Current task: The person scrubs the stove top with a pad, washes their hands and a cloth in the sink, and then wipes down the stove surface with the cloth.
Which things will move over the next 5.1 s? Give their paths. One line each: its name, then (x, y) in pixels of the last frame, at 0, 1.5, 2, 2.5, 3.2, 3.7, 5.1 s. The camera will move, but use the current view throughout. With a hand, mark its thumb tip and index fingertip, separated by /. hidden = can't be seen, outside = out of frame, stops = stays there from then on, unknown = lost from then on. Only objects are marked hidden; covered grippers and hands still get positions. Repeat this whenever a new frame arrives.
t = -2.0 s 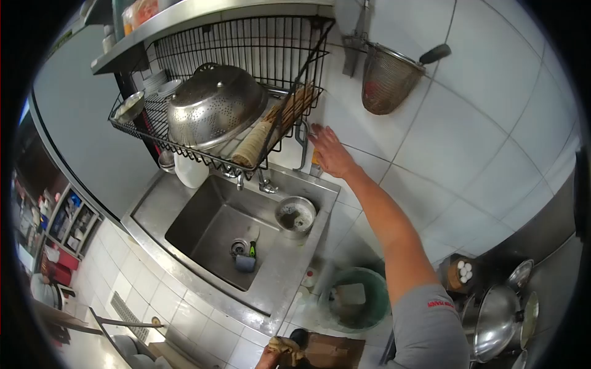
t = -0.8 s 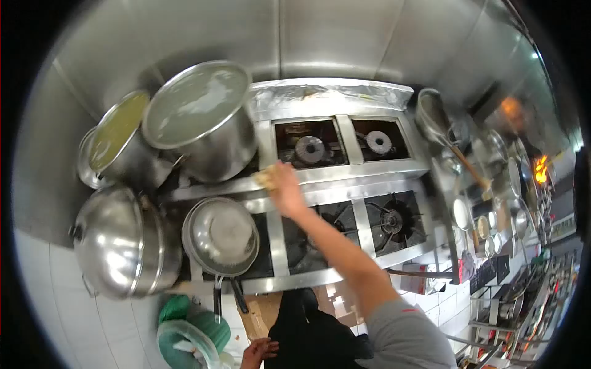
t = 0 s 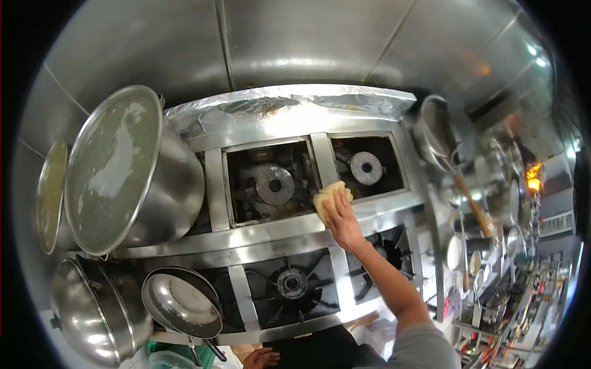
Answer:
yellow cleaning cloth: (330, 198) hidden hidden (335, 135) (345, 133) (374, 134) (393, 157)

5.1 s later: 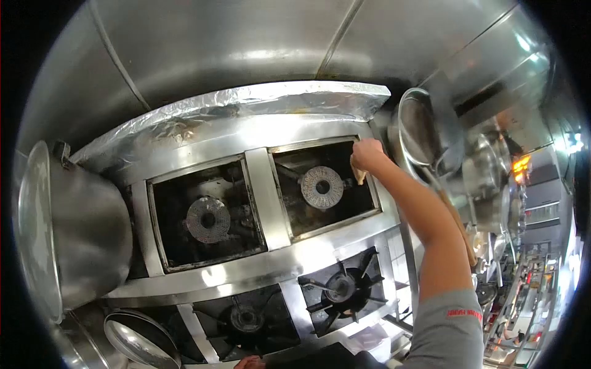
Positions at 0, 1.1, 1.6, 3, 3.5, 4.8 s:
yellow cleaning cloth: (359, 169) (305, 239) (289, 163) (284, 235) (244, 247) (140, 207)
left hand: (257, 362)/(259, 356) outside outside outside outside outside
right hand: (359, 161)/(362, 155) (297, 224)/(307, 231) (303, 148)/(290, 150) (301, 247)/(294, 234) (260, 257)/(253, 241) (144, 209)/(139, 198)

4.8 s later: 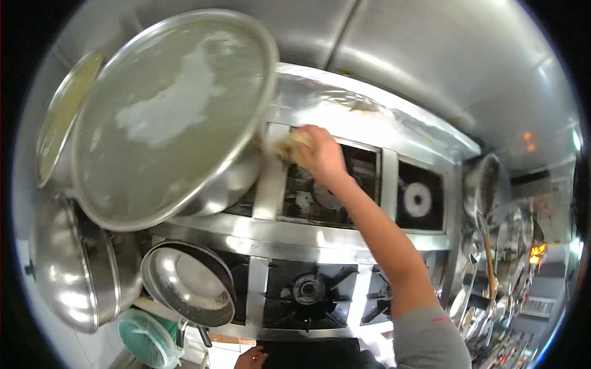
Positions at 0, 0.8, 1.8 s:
yellow cleaning cloth: (294, 147) (378, 148) (394, 232)
left hand: (266, 356)/(264, 349) (276, 346)/(271, 341) (282, 350)/(277, 340)
right hand: (299, 150)/(297, 139) (377, 174)/(383, 165) (380, 251)/(379, 242)

